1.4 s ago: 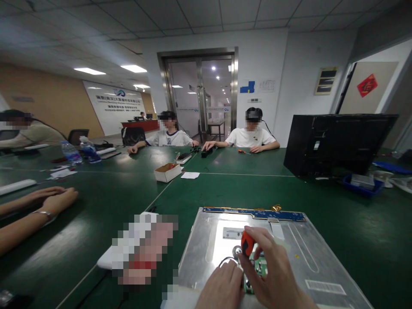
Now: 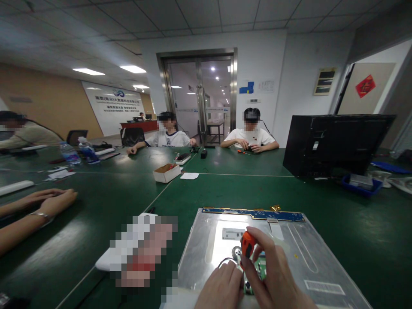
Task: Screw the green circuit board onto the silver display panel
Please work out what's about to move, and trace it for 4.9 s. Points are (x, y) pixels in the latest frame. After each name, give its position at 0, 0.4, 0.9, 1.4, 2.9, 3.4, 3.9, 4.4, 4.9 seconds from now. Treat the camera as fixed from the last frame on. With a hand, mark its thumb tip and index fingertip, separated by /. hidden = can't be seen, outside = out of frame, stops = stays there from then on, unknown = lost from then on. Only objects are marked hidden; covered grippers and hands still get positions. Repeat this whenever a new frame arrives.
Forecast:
orange and black screwdriver: (247, 251) (247, 252) (248, 253) (248, 252) (246, 248) (247, 248) (248, 250) (254, 249) (258, 244)
left hand: (241, 290)/(246, 282) (234, 285)/(245, 271) (235, 284)/(244, 281) (234, 285)/(243, 282) (238, 284)/(246, 280) (236, 284)/(246, 278) (236, 285)/(246, 280) (234, 290)/(243, 285) (233, 297)/(241, 291)
right hand: (248, 262)/(247, 232) (245, 259)/(244, 236) (248, 264)/(248, 234) (247, 262)/(246, 234) (250, 258)/(245, 230) (251, 258)/(247, 228) (250, 257)/(247, 234) (255, 253)/(253, 231) (256, 248)/(258, 225)

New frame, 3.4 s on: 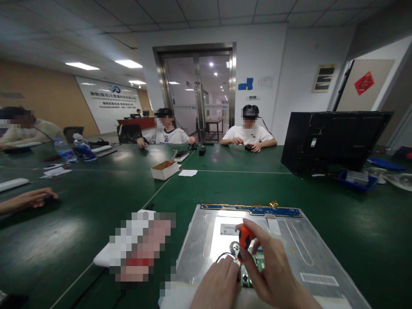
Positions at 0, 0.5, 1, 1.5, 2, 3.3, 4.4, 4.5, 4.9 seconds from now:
orange and black screwdriver: (244, 243) (246, 245) (251, 244) (255, 239) (252, 242) (247, 247) stops
left hand: (233, 277)/(243, 272) (233, 279)/(243, 274) (231, 283)/(241, 278) (231, 290)/(238, 284) (228, 284)/(239, 282) (233, 282)/(241, 279) stops
right hand: (248, 252)/(244, 224) (247, 252)/(244, 229) (252, 247)/(250, 226) (253, 243)/(255, 221) (252, 246)/(252, 224) (246, 250)/(244, 231) (245, 250)/(243, 229) (245, 250)/(243, 229) (249, 249)/(246, 227)

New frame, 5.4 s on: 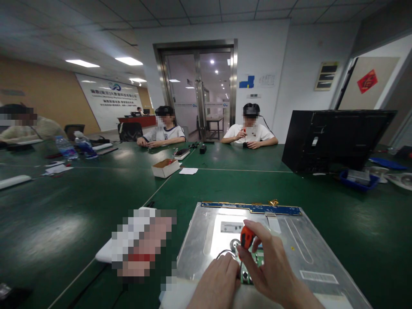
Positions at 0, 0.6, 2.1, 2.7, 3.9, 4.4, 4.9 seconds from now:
orange and black screwdriver: (246, 243) (259, 234) (249, 242) (249, 243) (244, 243) stops
right hand: (245, 249)/(243, 227) (257, 239)/(261, 216) (250, 246)/(249, 224) (250, 248)/(248, 227) (248, 251)/(242, 225) stops

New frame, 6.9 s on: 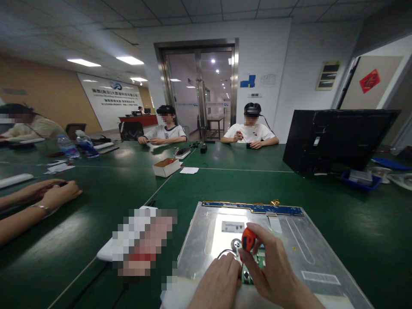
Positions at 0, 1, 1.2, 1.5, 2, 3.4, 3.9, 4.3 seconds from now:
left hand: (233, 277)/(243, 272) (235, 274)/(245, 266) (233, 277)/(244, 263) (234, 275)/(243, 270) (235, 275)/(245, 269) (235, 278)/(245, 265) (235, 276)/(244, 270) (235, 278)/(245, 267)

